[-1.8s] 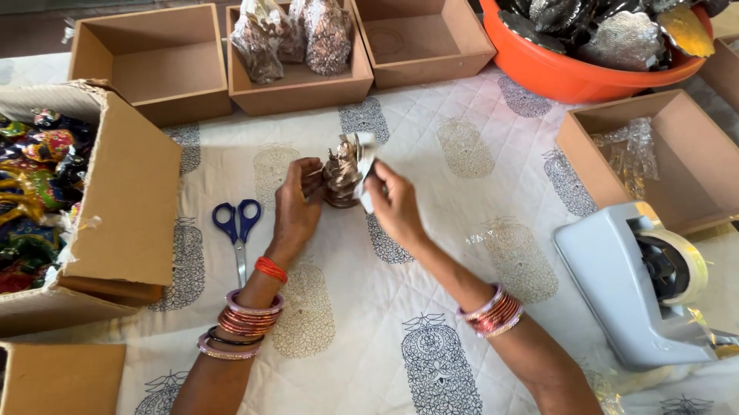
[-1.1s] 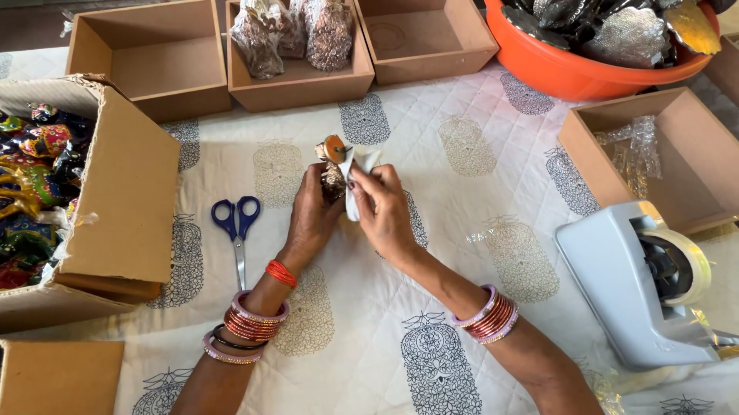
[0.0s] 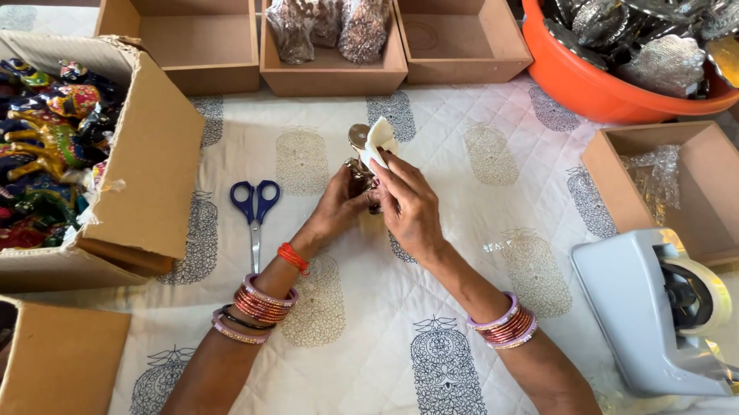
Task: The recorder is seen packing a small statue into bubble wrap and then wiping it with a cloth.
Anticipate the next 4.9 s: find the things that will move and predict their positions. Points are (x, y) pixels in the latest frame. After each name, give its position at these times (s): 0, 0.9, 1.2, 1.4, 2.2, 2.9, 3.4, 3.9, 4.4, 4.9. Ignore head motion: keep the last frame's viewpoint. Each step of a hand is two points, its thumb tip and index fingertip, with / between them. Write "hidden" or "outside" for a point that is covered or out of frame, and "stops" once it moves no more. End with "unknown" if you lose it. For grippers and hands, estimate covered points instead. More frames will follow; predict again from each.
small shiny metal deity statue: (361, 166) (374, 172) (361, 165) (379, 173) (350, 160) (359, 158) (369, 151) stops
small white cloth: (378, 141) (398, 151) (370, 165) (401, 158) (369, 163) (377, 168) (376, 174) (377, 176) (386, 173) (380, 171)
left hand: (377, 190)/(373, 167) (380, 192)/(372, 167) (374, 189)/(368, 163) (378, 194)/(369, 158) (365, 196)/(364, 166) (364, 182)/(367, 156) stops
right hand: (377, 183)/(372, 161) (404, 170)/(397, 158) (385, 181)/(380, 173) (407, 170)/(403, 165) (379, 182)/(383, 178) (386, 190)/(387, 183) (374, 202)/(383, 197) (369, 205)/(376, 203) (381, 190)/(387, 189) (386, 187)/(389, 179)

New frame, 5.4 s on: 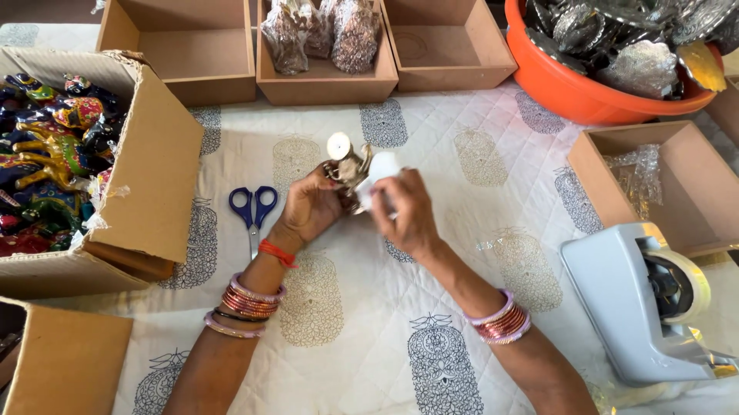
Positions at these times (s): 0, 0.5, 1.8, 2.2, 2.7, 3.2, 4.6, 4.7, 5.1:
small shiny metal deity statue: (350, 173) (343, 183) (336, 171) (331, 169) (327, 172) (322, 172) (337, 166) stops
small white cloth: (380, 175) (381, 167) (361, 189) (347, 203) (362, 193) (349, 199) (355, 193) stops
left hand: (335, 180)/(350, 164) (336, 166)/(330, 160) (347, 171)/(316, 160) (351, 172)/(310, 156) (350, 169)/(305, 151) (348, 169)/(303, 149) (323, 158)/(335, 152) (325, 160)/(333, 156) (320, 163)/(313, 159)
right hand: (378, 192)/(379, 190) (374, 189)/(374, 189) (355, 213)/(361, 208) (348, 224)/(350, 218) (356, 218)/(354, 207) (351, 221)/(344, 210) (362, 210)/(353, 207) (361, 210)/(354, 207) (357, 219)/(350, 219)

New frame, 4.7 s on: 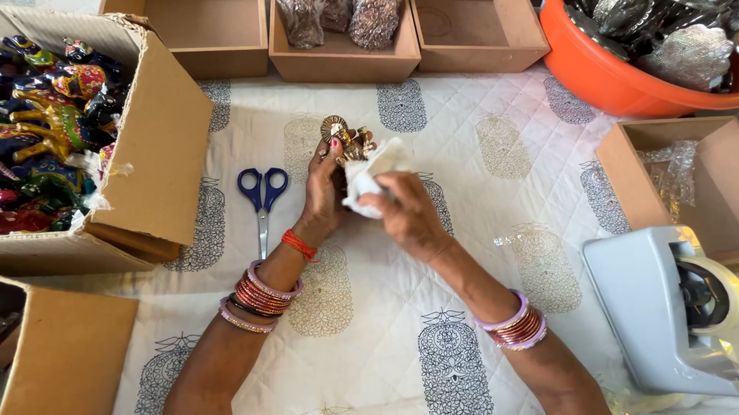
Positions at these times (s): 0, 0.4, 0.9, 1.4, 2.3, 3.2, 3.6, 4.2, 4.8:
small shiny metal deity statue: (352, 149) (347, 151) (344, 155) (339, 150) (342, 150) (352, 148) (355, 163) (372, 163) (372, 165)
small white cloth: (371, 176) (367, 181) (361, 189) (365, 181) (358, 186) (363, 185) (390, 175) (378, 187) (375, 185)
left hand: (337, 143)/(343, 139) (331, 146)/(323, 141) (325, 146)/(314, 139) (321, 144)/(308, 136) (318, 139)/(306, 136) (331, 141)/(351, 135) (335, 143)/(349, 140) (362, 158)/(368, 152) (362, 159)/(362, 149)
right hand: (373, 196)/(365, 194) (367, 206)/(361, 206) (363, 212)/(357, 213) (364, 205)/(359, 204) (357, 205)/(351, 203) (362, 199)/(360, 197) (392, 185)/(383, 180) (383, 197)/(377, 181) (378, 196)/(382, 181)

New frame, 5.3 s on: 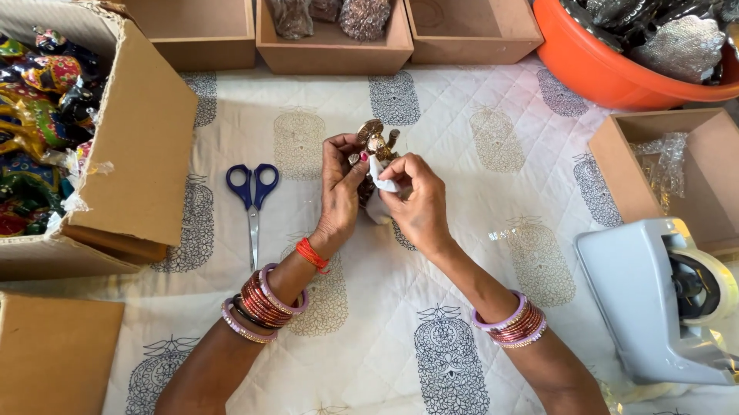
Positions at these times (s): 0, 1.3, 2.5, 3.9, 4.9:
small shiny metal deity statue: (374, 160) (356, 162) (358, 166) (346, 162) (343, 158)
small white cloth: (382, 176) (384, 183) (397, 192) (372, 188) (373, 184)
left hand: (362, 161)/(357, 142) (338, 140)/(344, 136) (341, 145)/(346, 131) (358, 155)/(339, 137) (350, 153)/(306, 134)
right hand: (376, 190)/(384, 180) (395, 179)/(387, 173) (404, 187)/(388, 181) (380, 188)/(371, 184) (381, 184)/(371, 183)

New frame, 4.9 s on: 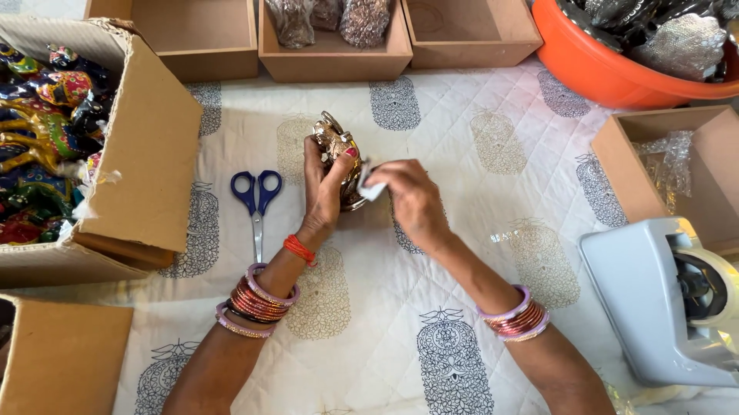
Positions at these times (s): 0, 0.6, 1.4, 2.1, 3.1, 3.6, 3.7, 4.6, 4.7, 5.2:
small white cloth: (371, 184) (354, 203) (372, 187) (367, 184) (380, 182) (381, 181) (364, 184) (354, 191) (363, 182) (358, 191)
left hand: (348, 154)/(305, 137) (363, 161)/(312, 136) (362, 160)/(320, 132) (336, 160)/(327, 126) (332, 161)/(328, 132) (334, 161)/(332, 131) (328, 161)/(334, 134) (307, 152)/(321, 150) (302, 152)/(316, 147) (312, 153)/(323, 151)
right hand: (378, 184)/(368, 183) (361, 206)/(352, 203) (377, 192)/(365, 189) (377, 190)/(365, 187) (385, 181)/(375, 173) (383, 180)/(380, 172) (374, 190)/(368, 183) (361, 202)/(352, 196) (373, 188)/(368, 181) (363, 202)/(356, 197)

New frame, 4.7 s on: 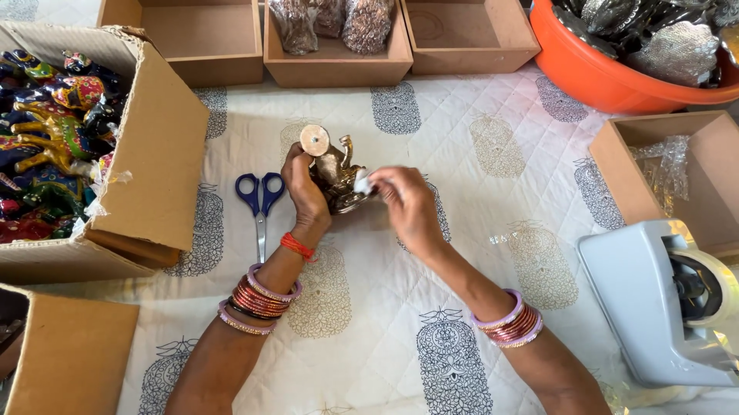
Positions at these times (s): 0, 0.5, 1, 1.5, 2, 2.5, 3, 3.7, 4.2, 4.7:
small shiny metal deity statue: (336, 173) (337, 173) (355, 174) (344, 170) (346, 185) (358, 171) (341, 157) (333, 158) (329, 157) (336, 157)
small white cloth: (364, 183) (359, 192) (373, 187) (355, 192) (377, 194) (384, 188) (366, 183) (363, 176) (371, 196) (358, 189)
left hand: (304, 155)/(318, 150) (314, 156)/(325, 154) (332, 164)/(333, 165) (322, 157)/(326, 160) (319, 160)/(319, 150) (361, 160)/(337, 137) (353, 156)/(333, 141) (356, 148)/(321, 144) (355, 147)/(322, 141) (362, 150)/(322, 146)
right hand: (374, 189)/(369, 183) (364, 203)/(357, 198) (359, 210)/(352, 204) (355, 211)/(351, 207) (365, 195)/(370, 188) (373, 191)/(374, 183) (356, 218)/(344, 209) (369, 191)/(364, 189) (363, 205)/(364, 193) (360, 204)/(364, 195)

